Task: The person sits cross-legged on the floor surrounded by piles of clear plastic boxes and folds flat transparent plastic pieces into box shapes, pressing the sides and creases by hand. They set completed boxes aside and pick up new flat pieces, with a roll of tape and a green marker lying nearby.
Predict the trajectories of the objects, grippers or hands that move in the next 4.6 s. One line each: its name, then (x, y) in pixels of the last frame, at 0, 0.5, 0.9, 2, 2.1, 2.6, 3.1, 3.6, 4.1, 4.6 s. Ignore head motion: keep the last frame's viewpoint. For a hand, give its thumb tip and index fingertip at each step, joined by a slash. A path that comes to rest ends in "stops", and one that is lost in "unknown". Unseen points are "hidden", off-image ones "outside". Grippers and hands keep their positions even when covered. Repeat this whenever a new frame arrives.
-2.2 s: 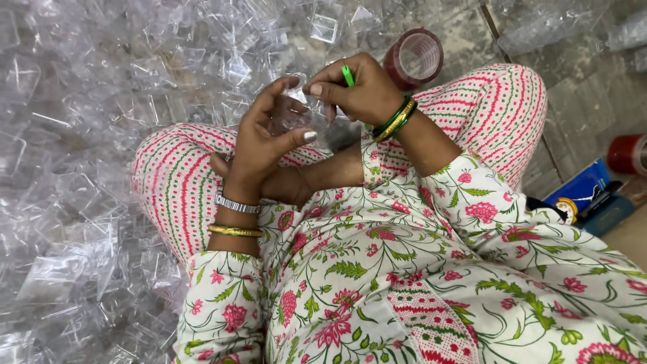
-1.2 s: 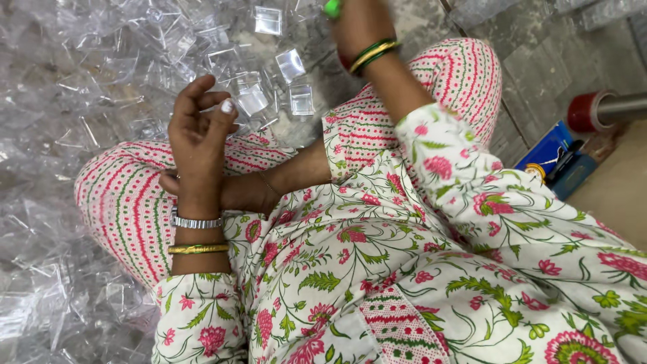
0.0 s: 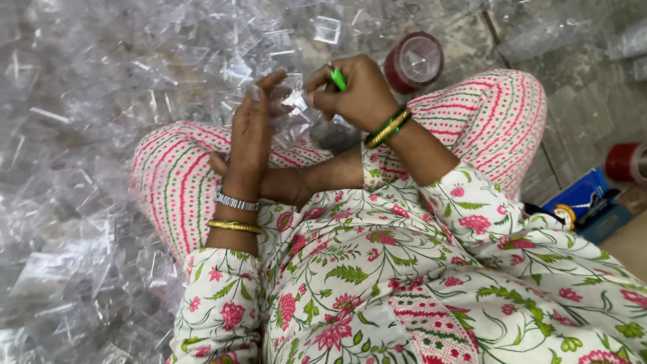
green cutter: (338, 79) hidden hidden (349, 80) (360, 56) (339, 97) (356, 58) (321, 102) (335, 80) (339, 87)
stack of clear plastic cups: (285, 116) (276, 131) (267, 121) (260, 107) (266, 107) (293, 109) (285, 101) (269, 100) (256, 98) (257, 100)
left hand: (253, 88)/(280, 80) (234, 83)/(277, 101) (228, 87)/(254, 99) (279, 94)/(263, 87) (290, 101)/(270, 93) (314, 127)/(293, 75) (304, 126)/(275, 76) (291, 111)/(250, 69) (283, 104)/(235, 62) (279, 98)/(250, 73)
right hand: (312, 94)/(313, 89) (312, 91)/(316, 107) (304, 109)/(308, 126) (348, 101)/(347, 88) (347, 76)/(344, 58) (319, 102)/(306, 71) (337, 54)/(333, 65) (305, 111)/(309, 93) (326, 93)/(325, 75) (338, 108)/(338, 85)

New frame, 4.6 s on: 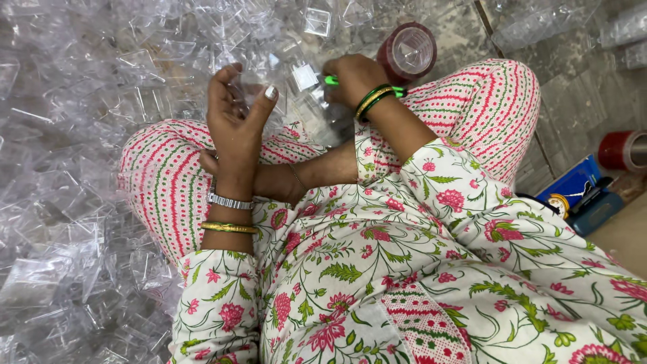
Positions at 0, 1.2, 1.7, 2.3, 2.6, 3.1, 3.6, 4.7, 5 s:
green cutter: (332, 81) (317, 69) (349, 44) (325, 90) (329, 81) (328, 75) (386, 22) (314, 102) (314, 111)
stack of clear plastic cups: (248, 96) (278, 99) (296, 109) (294, 93) (293, 92) (269, 93) (269, 98) (238, 76) (227, 80)
left hand: (270, 93)/(239, 67) (292, 114)/(261, 69) (312, 133)/(288, 73) (300, 117)/(275, 74) (300, 112)/(270, 72) (288, 102)/(251, 68) (291, 110)/(259, 71) (204, 97)/(222, 59) (199, 102)/(236, 71)
right hand: (331, 103)/(330, 79) (313, 73)/(314, 42) (325, 38)/(328, 70) (318, 109)/(323, 79) (320, 105)/(316, 72) (314, 84)/(317, 75) (352, 16)/(349, 14) (276, 125)/(277, 65) (278, 124)/(276, 87)

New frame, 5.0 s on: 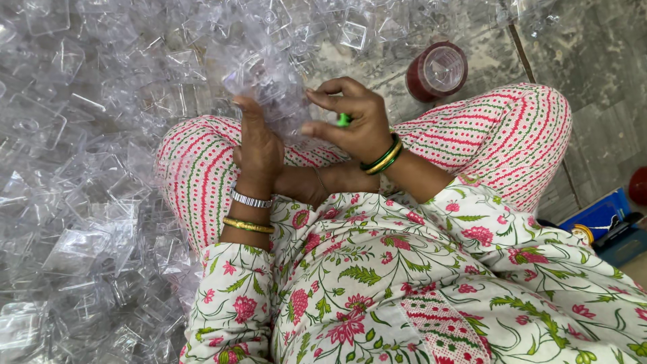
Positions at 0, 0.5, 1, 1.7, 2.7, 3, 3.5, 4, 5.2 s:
green cutter: (344, 119) (367, 107) (384, 66) (370, 96) (349, 121) (360, 104) (366, 95) (361, 103) (385, 92)
stack of clear plastic cups: (265, 83) (323, 126) (275, 107) (334, 58) (293, 93) (300, 57) (314, 57) (308, 67) (343, 73)
left hand: (237, 101)/(273, 75) (294, 101)/(330, 95) (221, 88)/(263, 69) (314, 126)/(306, 108) (294, 141)/(284, 138) (283, 114)/(281, 118) (279, 115)/(296, 106) (310, 117)/(275, 66) (288, 126)/(292, 133)
right hand: (308, 129)/(310, 94) (348, 108)/(322, 72) (353, 92)/(356, 51) (329, 97)/(335, 61) (310, 141)/(319, 78) (316, 126)/(325, 71) (324, 111)/(331, 59) (328, 127)/(318, 74) (357, 84)/(360, 43)

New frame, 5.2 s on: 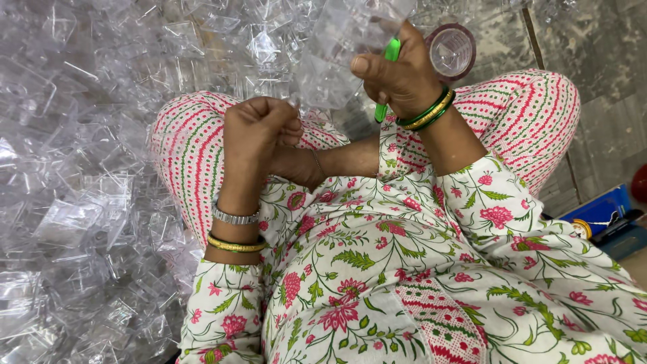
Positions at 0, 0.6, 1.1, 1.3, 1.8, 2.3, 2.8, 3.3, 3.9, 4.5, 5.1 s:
green cutter: (388, 73) (386, 73) (394, 70) (393, 69) (377, 84) (373, 88) (373, 88) (369, 95) (367, 95) (370, 93) (361, 107)
stack of clear plastic cups: (346, 51) (347, 53) (352, 49) (351, 47) (327, 62) (317, 83) (316, 87) (316, 81) (309, 100) (323, 71) (318, 73)
left hand: (287, 106)/(291, 114) (291, 114)/(299, 122) (289, 108)/(294, 110) (283, 97)/(284, 100) (321, 120)/(290, 53) (304, 140)/(277, 83) (296, 150)/(278, 98) (293, 150)/(273, 88) (314, 148)/(274, 77) (301, 136)/(273, 87) (301, 123)/(288, 93)
right hand: (359, 63)/(364, 19) (347, 90)/(354, 20) (370, 66)/(366, 18) (365, 67)/(367, 18) (349, 84)/(334, 38) (352, 83)/(331, 39) (360, 69)/(340, 31) (357, 76)/(342, 41) (348, 108)/(327, 47) (367, 67)/(330, 33) (354, 80)/(320, 42)

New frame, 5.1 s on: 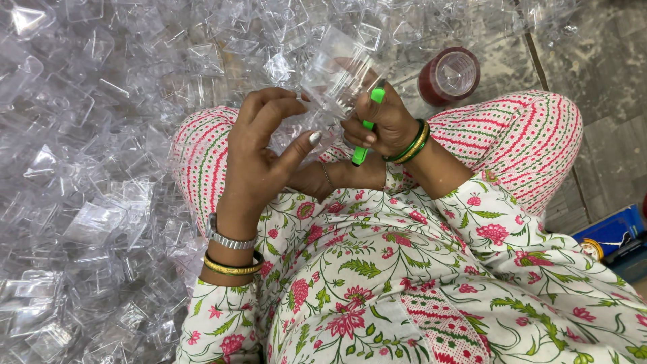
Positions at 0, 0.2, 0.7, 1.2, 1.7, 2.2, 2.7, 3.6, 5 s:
green cutter: (369, 123) (368, 124) (365, 127) (362, 133) (365, 124) (374, 107) (554, 117) (640, 145) (389, 95)
stack of clear plastic cups: (329, 91) (326, 93) (311, 129) (314, 135) (306, 136) (322, 109) (448, 98) (613, 83) (613, 83)
left hand: (312, 137)/(301, 109) (307, 141)/(302, 116) (281, 127)/(282, 119) (278, 144)/(278, 133) (239, 135)/(231, 111) (295, 161)/(274, 111) (354, 127)/(345, 71) (327, 86)/(270, 56) (336, 143)/(326, 99)
right hand: (363, 98)/(332, 63) (357, 100)/(330, 67) (340, 135)/(323, 79) (337, 146)/(318, 82) (342, 123)/(323, 78) (337, 154)/(328, 66) (549, 85)/(556, 83) (599, 127)/(619, 117) (356, 94)/(356, 102)

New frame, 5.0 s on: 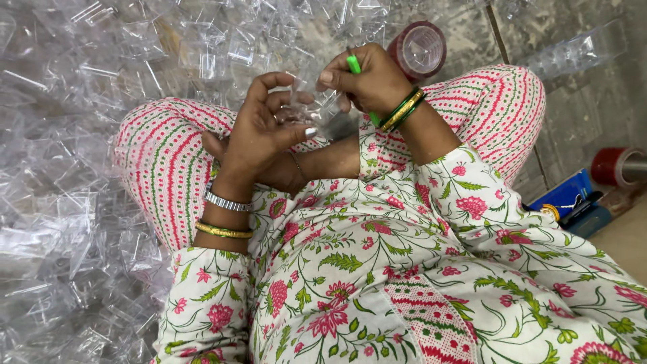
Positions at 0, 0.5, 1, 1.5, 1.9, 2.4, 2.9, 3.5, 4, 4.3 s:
green cutter: (358, 75) (340, 78) (339, 75) (376, 40) (466, 8) (427, 21) (389, 39) (348, 75) (322, 51) (307, 81)
short stack of clear plastic cups: (296, 109) (293, 114) (290, 105) (283, 96) (269, 106) (268, 108) (266, 100) (286, 101) (292, 95) (289, 94)
left hand: (306, 130)/(290, 82) (300, 125)/(283, 94) (301, 126)/(285, 80) (301, 113)/(280, 77) (288, 110)/(268, 81) (284, 108)/(265, 79) (283, 108)/(258, 78) (303, 116)/(275, 73) (297, 126)/(275, 63) (291, 119)/(272, 63)
right hand: (323, 76)/(323, 85) (317, 83)/(317, 89) (336, 97)/(345, 79) (345, 46)/(341, 42) (447, 13)/(448, 14) (426, 31)/(427, 23) (390, 51)/(384, 41) (325, 84)/(311, 76) (304, 59)/(293, 40) (313, 87)/(300, 70)

